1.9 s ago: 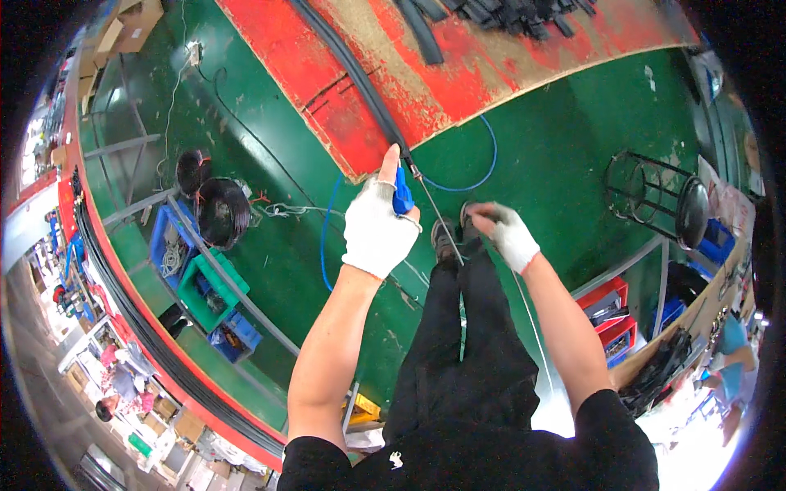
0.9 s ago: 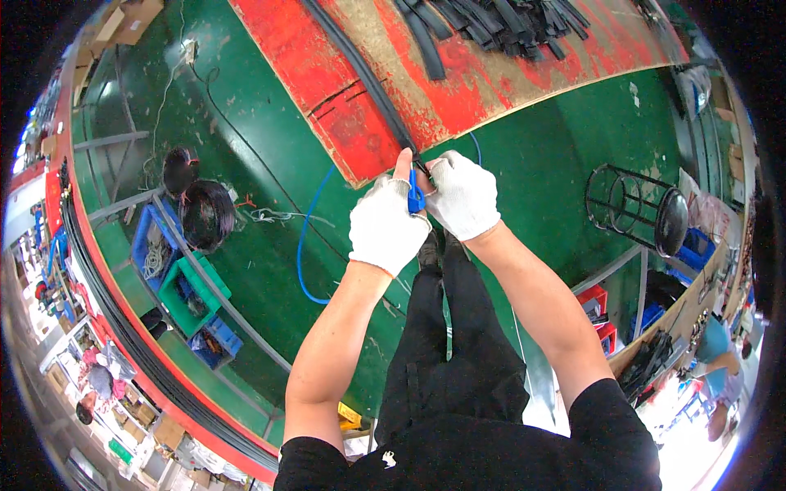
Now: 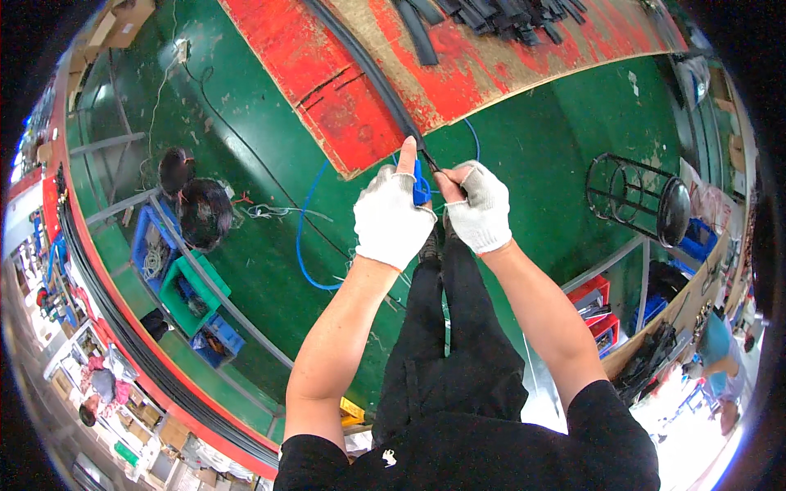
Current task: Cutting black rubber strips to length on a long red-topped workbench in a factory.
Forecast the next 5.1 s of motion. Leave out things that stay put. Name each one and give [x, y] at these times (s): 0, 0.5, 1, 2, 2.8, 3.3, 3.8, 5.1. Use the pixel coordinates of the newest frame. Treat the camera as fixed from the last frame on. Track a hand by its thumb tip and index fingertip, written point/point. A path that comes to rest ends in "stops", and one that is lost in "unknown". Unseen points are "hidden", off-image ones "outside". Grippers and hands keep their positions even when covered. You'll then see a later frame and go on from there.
blue air blow gun: [420, 185] [415, 188] [415, 189] [413, 192] [420, 191] [485, 269] [482, 249] [507, 254]
long black rubber sleeve: [371, 68] [368, 72] [370, 75] [340, 39] outside outside outside outside
thin metal pull wire: [528, 356] [512, 301] [509, 301] [517, 306] [487, 262] [497, 283] [482, 273] [509, 276]
left hand: [415, 198]/[407, 137] [412, 202]/[401, 140] [411, 200]/[400, 140] [411, 200]/[393, 147] [423, 202]/[398, 150] [483, 280]/[494, 247] [483, 264]/[492, 239] [505, 267]/[530, 245]
right hand: [437, 178]/[444, 177] [444, 176]/[439, 182] [430, 184]/[433, 186] [424, 185]/[420, 188] [415, 171]/[409, 177] [425, 171]/[426, 188] [464, 141]/[462, 152] [457, 119]/[455, 136]

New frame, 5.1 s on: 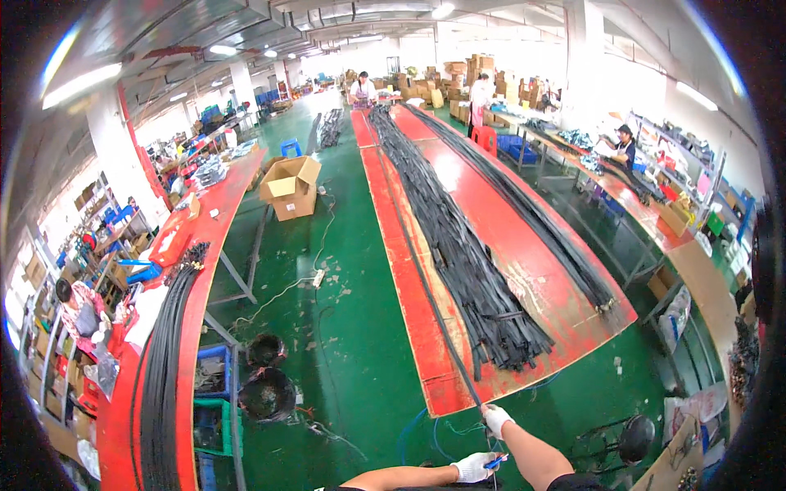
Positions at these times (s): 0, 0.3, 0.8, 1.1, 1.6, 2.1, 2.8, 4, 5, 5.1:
blue air blow gun: [494, 463] [485, 465] [497, 460] [519, 447] [542, 412] [552, 405] [559, 402] [560, 408] [463, 317] [464, 315]
long black rubber sleeve: [419, 270] [422, 272] [423, 271] [481, 248] [586, 166] [561, 240] [562, 251] hidden hidden hidden
thin metal pull wire: [494, 474] [486, 476] [499, 473] [521, 465] [544, 426] [561, 419] [571, 416] [571, 416] [561, 431] [561, 430]
left hand: [492, 468]/[506, 459] [482, 472]/[496, 460] [495, 465]/[508, 455] [517, 453]/[528, 445] [542, 418]/[551, 408] [552, 410]/[557, 401] [560, 407]/[564, 398] [559, 414]/[565, 406] [470, 312]/[459, 315] [470, 311]/[460, 315]
right hand: [481, 405]/[478, 413] [478, 407]/[474, 414] [479, 389]/[481, 397] [533, 323]/[532, 332] [639, 227]/[636, 238] [601, 308]/[598, 315] [591, 307]/[591, 316] [561, 375]/[558, 379] [539, 380]/[539, 386] [539, 379]/[539, 385]

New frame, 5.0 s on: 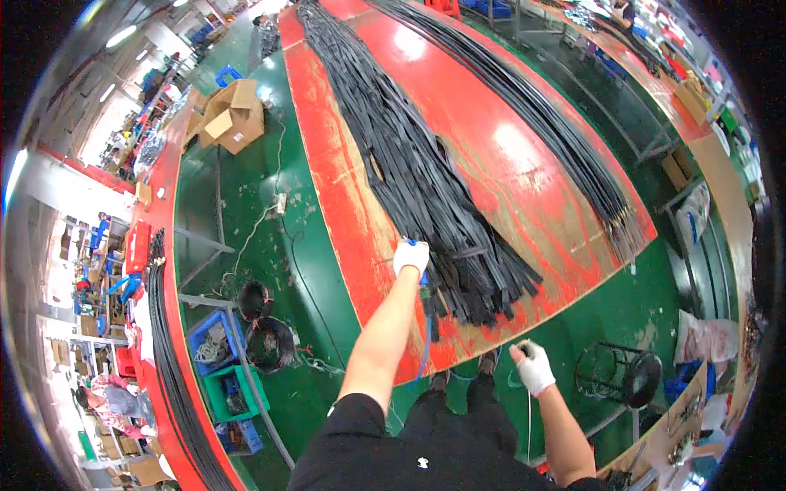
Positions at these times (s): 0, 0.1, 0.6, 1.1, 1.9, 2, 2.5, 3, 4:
blue air blow gun: [415, 249] [419, 243] [385, 253] [371, 316] [390, 323] [389, 320] [375, 311] [379, 311] [392, 339]
long black rubber sleeve: hidden [393, 191] [379, 175] [344, 182] [358, 201] [358, 198] [341, 182] [342, 195] [368, 234]
thin metal pull wire: [529, 423] [530, 421] [537, 407] [514, 417] [488, 440] [490, 441] [500, 438] [498, 439] [466, 365]
left hand: [422, 242]/[412, 244] [424, 238]/[416, 241] [392, 246]/[384, 236] [374, 299]/[372, 299] [390, 308]/[387, 299] [390, 304]/[388, 300] [378, 300]/[377, 304] [382, 300]/[381, 305] [397, 343]/[393, 336]
right hand: [512, 350]/[513, 354] [512, 346]/[514, 351] [520, 338]/[519, 343] [496, 340]/[493, 343] [464, 367]/[463, 370] [465, 365]/[465, 370] [479, 365]/[477, 371] [473, 364]/[472, 366] [466, 376]/[466, 371]

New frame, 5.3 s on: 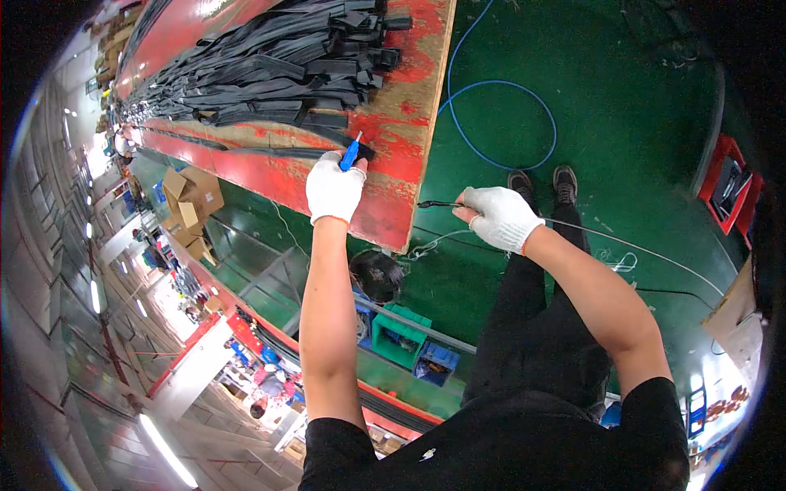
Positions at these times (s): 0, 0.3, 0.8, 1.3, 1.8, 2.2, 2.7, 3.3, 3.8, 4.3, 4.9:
blue air blow gun: [350, 155] [355, 153] [356, 154] [350, 154] [347, 178] [345, 191] [348, 186] [337, 191] [358, 191] [368, 193] [375, 185]
long black rubber sleeve: [264, 151] [264, 151] [253, 151] [256, 150] [262, 150] [262, 158] [258, 155] [246, 156] [263, 165] stops
thin metal pull wire: [614, 239] [612, 239] [618, 242] [615, 239] [605, 247] [579, 249] [577, 244] [565, 241] [564, 239] [568, 238] [519, 224]
left hand: [364, 162]/[343, 158] [367, 163]/[350, 167] [362, 163]/[350, 162] [357, 162]/[348, 163] [355, 178]/[346, 179] [355, 192]/[346, 188] [358, 189]/[349, 186] [346, 187]/[338, 194] [366, 187]/[356, 191] [379, 195]/[366, 194] [387, 191]/[375, 191]
right hand: [460, 211]/[463, 206] [459, 218]/[463, 214] [460, 213]/[464, 209] [459, 213]/[464, 211] [433, 202]/[434, 199] [409, 197]/[408, 191] [411, 194]/[410, 186] [390, 200]/[391, 189] [391, 196]/[395, 192] [404, 207]/[388, 187] [549, 240]/[554, 239]

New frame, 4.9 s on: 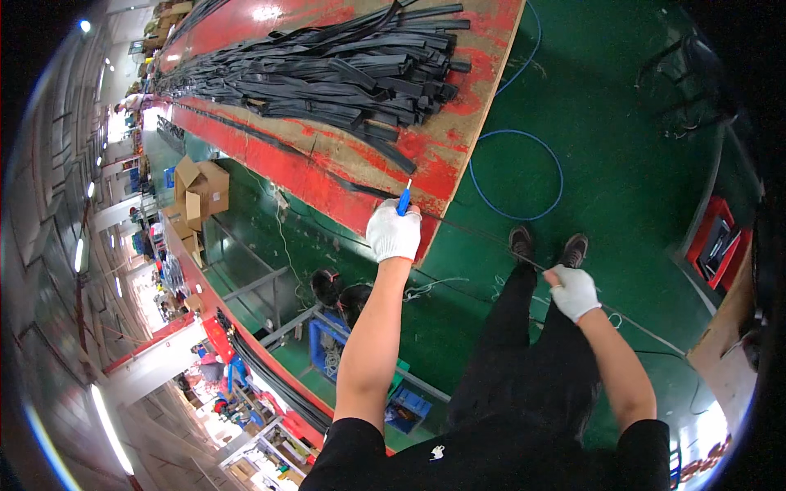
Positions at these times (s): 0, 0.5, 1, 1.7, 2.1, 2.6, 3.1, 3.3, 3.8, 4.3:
blue air blow gun: [404, 201] [416, 208] [420, 251] [431, 254] [424, 237] [429, 238] [424, 235] [419, 233] [417, 225] [415, 212]
long black rubber sleeve: [307, 157] [309, 155] [313, 156] [313, 156] [311, 160] [315, 160] [314, 159] [312, 158] [298, 153] [291, 152]
thin metal pull wire: [522, 259] [531, 273] [516, 276] [508, 273] [507, 277] [507, 279] [507, 280] [507, 278] [504, 266] [500, 262]
left hand: [414, 208]/[402, 207] [426, 215]/[411, 218] [432, 258]/[405, 242] [441, 270]/[402, 237] [437, 252]/[394, 227] [443, 253]/[397, 231] [441, 249]/[389, 232] [435, 248]/[387, 223] [432, 235]/[386, 216] [431, 219]/[386, 207]
right hand: [548, 274]/[551, 276] [577, 302]/[578, 308] [558, 297]/[562, 307] [555, 301]/[559, 314] [551, 303]/[556, 311] [551, 304]/[555, 313] [551, 303]/[555, 312] [551, 303]/[556, 312] [546, 291]/[553, 303] [551, 293]/[551, 295]

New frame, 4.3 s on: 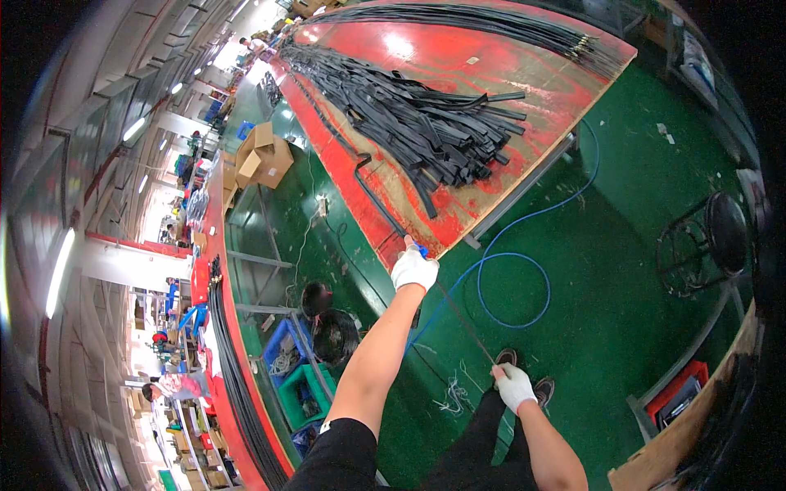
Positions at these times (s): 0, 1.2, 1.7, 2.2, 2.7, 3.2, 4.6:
blue air blow gun: [421, 252] [399, 250] [401, 262] [405, 258] [402, 257] [407, 251] [437, 282]
long black rubber sleeve: [362, 160] [336, 158] [349, 171] [349, 173] [352, 174] [353, 171] [338, 165]
thin metal pull wire: [467, 325] [488, 369] [494, 360] [501, 358] [501, 360] [500, 355] [513, 371]
left hand: [430, 261]/[403, 237] [407, 255]/[377, 239] [407, 275]/[383, 246] [407, 272]/[386, 240] [402, 271]/[386, 235] [409, 264]/[388, 231] [439, 290]/[418, 260]
right hand: [497, 369]/[497, 375] [542, 483]/[542, 488] [556, 490]/outside [564, 489]/outside outside outside outside

